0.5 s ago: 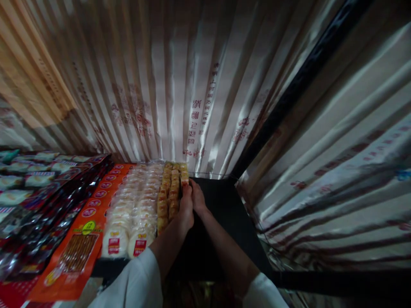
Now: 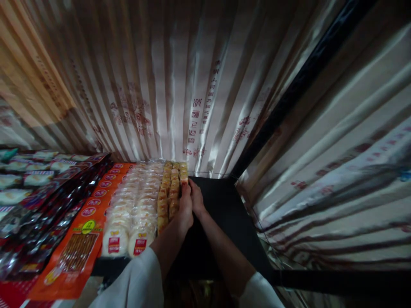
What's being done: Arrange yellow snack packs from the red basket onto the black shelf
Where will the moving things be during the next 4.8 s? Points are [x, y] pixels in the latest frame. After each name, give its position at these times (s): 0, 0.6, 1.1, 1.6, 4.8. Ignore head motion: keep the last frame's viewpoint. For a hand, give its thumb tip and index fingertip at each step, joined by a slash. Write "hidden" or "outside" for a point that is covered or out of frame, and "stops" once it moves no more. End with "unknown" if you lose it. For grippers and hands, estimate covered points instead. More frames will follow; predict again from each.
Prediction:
right hand: [187, 189]/[186, 180] [197, 229]/[193, 215] [193, 306]/[189, 294] unknown

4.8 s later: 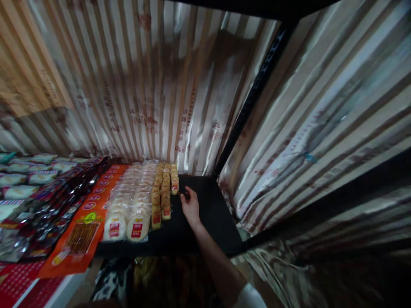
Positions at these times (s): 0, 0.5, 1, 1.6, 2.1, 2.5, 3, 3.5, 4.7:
yellow snack pack: hidden hidden hidden hidden [185, 280] [188, 219] [178, 190] [176, 187] [173, 186]
right hand: [183, 196]/[185, 188] [191, 270]/[187, 264] [186, 271]/[182, 262] [178, 273]/[177, 263] [189, 284]/[187, 269] [189, 222]/[189, 214] [180, 197]/[180, 191] [180, 195]/[180, 186] [175, 193]/[175, 183]

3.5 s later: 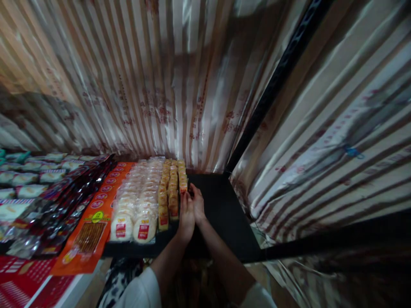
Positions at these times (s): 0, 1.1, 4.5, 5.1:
yellow snack pack: hidden hidden [196, 271] [201, 252]
left hand: [189, 200]/[186, 193] [189, 200]/[184, 192] [191, 288]/[188, 253] [195, 263]/[188, 262]

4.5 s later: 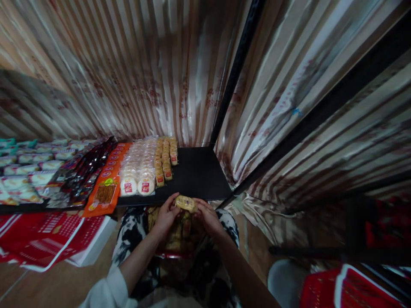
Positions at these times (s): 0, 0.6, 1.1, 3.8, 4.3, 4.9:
yellow snack pack: [186, 204] [189, 195] [187, 184] [176, 162] stops
left hand: [181, 208]/[179, 194] [184, 197]/[180, 198] [187, 189]/[186, 193] [196, 263]/[201, 258] [157, 213]/[157, 208] [163, 221]/[164, 211]

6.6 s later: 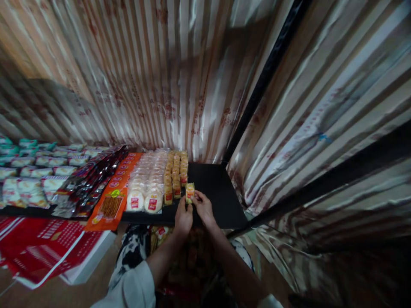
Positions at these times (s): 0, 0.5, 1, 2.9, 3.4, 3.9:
yellow snack pack: [190, 192] [185, 183] stops
left hand: [191, 204]/[187, 197] [190, 194]/[188, 188] [191, 195]/[189, 189] [169, 239]/[172, 229] [170, 253]/[173, 243] [173, 254]/[168, 246]
right hand: [192, 197]/[192, 192] [188, 188]/[188, 183] [188, 190]/[188, 183] unknown

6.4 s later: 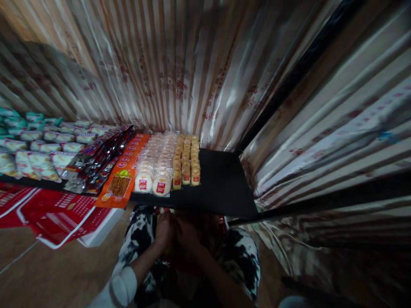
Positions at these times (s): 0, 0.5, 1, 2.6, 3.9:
white rice cracker pack: hidden hidden hidden [176, 241] [162, 191]
right hand: [176, 225]/[169, 220] [177, 219]/[172, 215] [179, 226]/[173, 218] [182, 253]/[182, 237] [167, 189]/[167, 185]

